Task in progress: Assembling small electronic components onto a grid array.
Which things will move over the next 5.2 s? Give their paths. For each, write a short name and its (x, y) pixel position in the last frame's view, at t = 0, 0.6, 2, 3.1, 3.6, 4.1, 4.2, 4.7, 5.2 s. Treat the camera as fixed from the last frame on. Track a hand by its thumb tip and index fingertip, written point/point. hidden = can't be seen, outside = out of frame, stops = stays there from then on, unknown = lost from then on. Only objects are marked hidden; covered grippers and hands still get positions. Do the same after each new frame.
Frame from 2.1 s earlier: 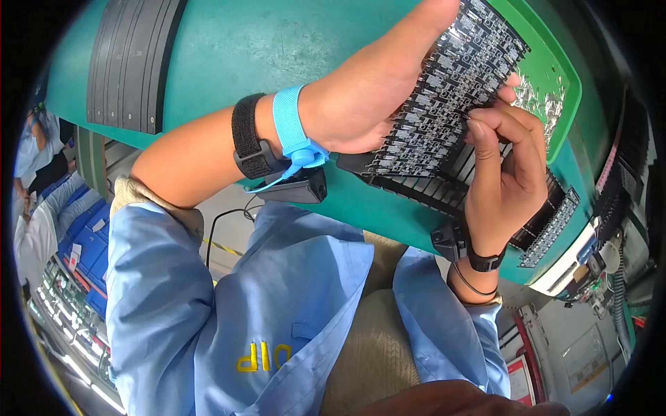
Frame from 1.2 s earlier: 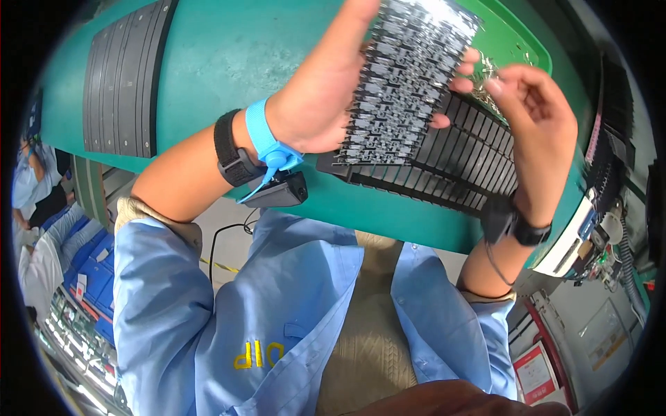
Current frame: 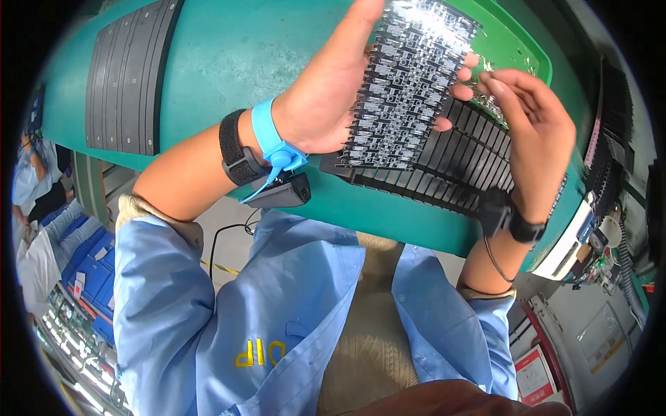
black circuit board panel: (407, 86) hidden (408, 89) (408, 87) (405, 71) (389, 59) (388, 60) (395, 66) (394, 67)
right hand: (491, 86)/(492, 71) (435, 123)/(438, 109) (437, 124)/(438, 114) (429, 129)/(438, 119) (470, 111)/(487, 117) (454, 65)/(454, 53) (452, 62)/(453, 53) (477, 77)/(479, 78) (471, 72)/(469, 59)

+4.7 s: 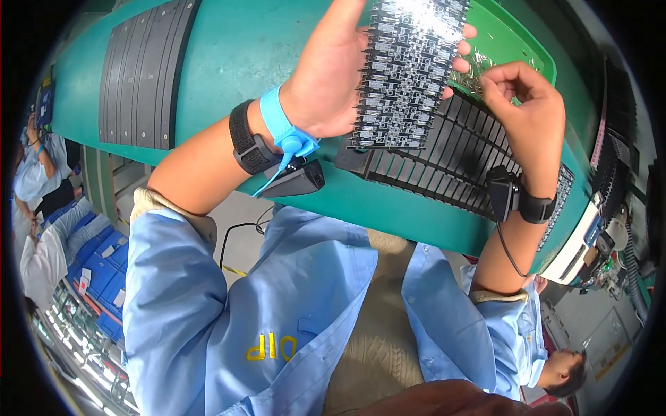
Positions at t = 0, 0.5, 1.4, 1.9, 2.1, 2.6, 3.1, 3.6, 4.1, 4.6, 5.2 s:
left hand: outside/(476, 13) outside/(477, 11) outside/(468, 5) outside/(468, 31) outside/(469, 33) outside/(470, 34) outside/(469, 33) outside/(471, 36) outside/(469, 31) outside/(486, 18) outside
right hand: (486, 80)/(488, 81) (481, 75)/(479, 62) (467, 106)/(474, 98) (438, 120)/(445, 113) (437, 121)/(444, 114) (439, 120)/(446, 113) (438, 121)/(442, 109) (441, 123)/(439, 111) (435, 123)/(437, 116) (431, 128)/(457, 123) (452, 68)/(453, 53)

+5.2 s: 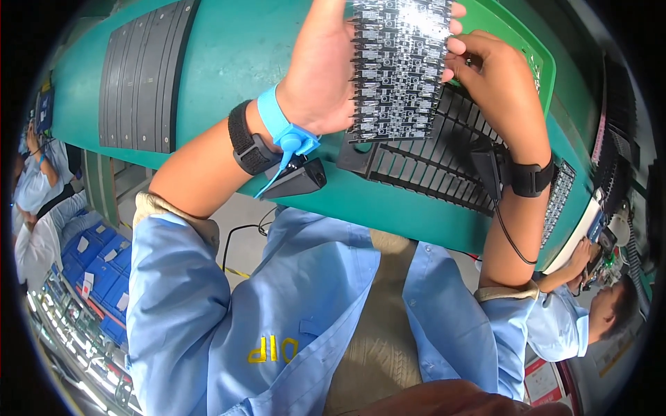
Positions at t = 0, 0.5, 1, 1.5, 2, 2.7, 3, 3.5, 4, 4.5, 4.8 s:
left hand: outside outside outside/(462, 18) outside/(459, 20) unknown
right hand: (449, 65)/(450, 50) (480, 78)/(482, 70) (436, 124)/(439, 117) (434, 126)/(437, 117) (437, 130)/(434, 116) (432, 130)/(433, 116) (432, 129)/(430, 115) (431, 126)/(440, 117) (461, 101)/(473, 93) (456, 64)/(460, 58) (454, 62)/(457, 60)

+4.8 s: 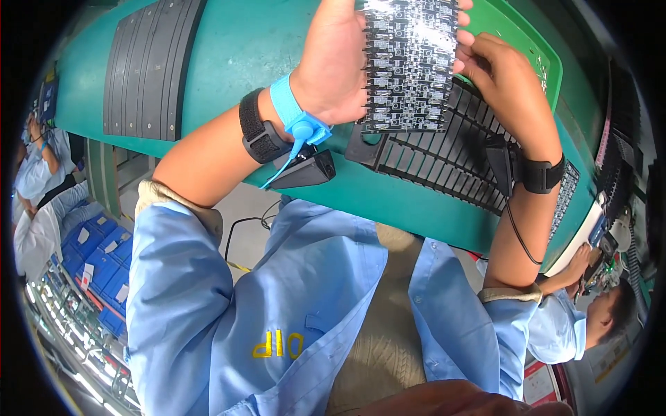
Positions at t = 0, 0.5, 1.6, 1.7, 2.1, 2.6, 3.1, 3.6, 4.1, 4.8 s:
left hand: outside outside outside outside outside/(460, 0) outside outside outside outside outside
right hand: (467, 60)/(470, 58) (486, 53)/(484, 49) (442, 123)/(445, 109) (442, 123)/(445, 108) (447, 121)/(447, 109) (443, 119)/(442, 107) (442, 120)/(438, 105) (437, 124)/(450, 110) (440, 119)/(448, 90) (448, 117)/(471, 75)

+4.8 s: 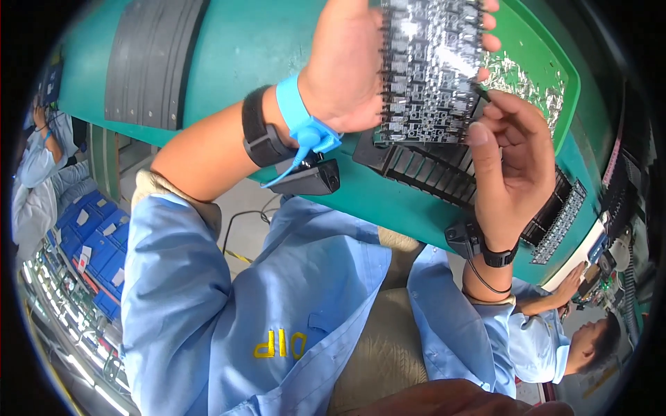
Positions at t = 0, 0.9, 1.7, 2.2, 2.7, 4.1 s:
black circuit board panel: (430, 61) (482, 249) (610, 197) (604, 187) (601, 173) hidden
black circuit board panel: (560, 222) (560, 222) (560, 222) (560, 222) (560, 222) (567, 239)
left hand: outside (438, 71)/(469, 172) (447, 65)/(483, 155) (429, 108)/(464, 182) (414, 152)/(451, 208) (369, 146)/(372, 130)
right hand: (463, 130)/(491, 90) (476, 206)/(473, 170) (610, 229)/(627, 206) (605, 213)/(618, 184) (604, 206)/(615, 175) (529, 253)/(578, 246)

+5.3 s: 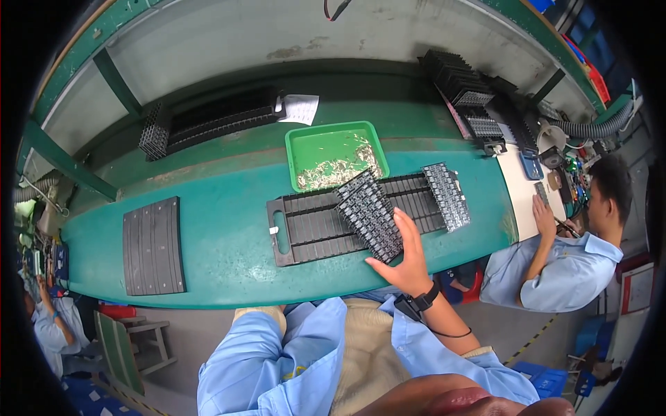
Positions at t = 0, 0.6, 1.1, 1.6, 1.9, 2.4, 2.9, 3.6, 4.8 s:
black circuit board panel: hidden (371, 217) (373, 216) (371, 215) (372, 217) (372, 212) (368, 217) (362, 208) (448, 192)
left hand: (406, 253)/(408, 245) (398, 241)/(402, 233) (389, 239)/(392, 230) (373, 241)/(377, 231) (364, 246)/(368, 236) (348, 270)/(352, 259) (338, 269)/(344, 260) (292, 293)/(297, 283) (306, 316)/(330, 299)

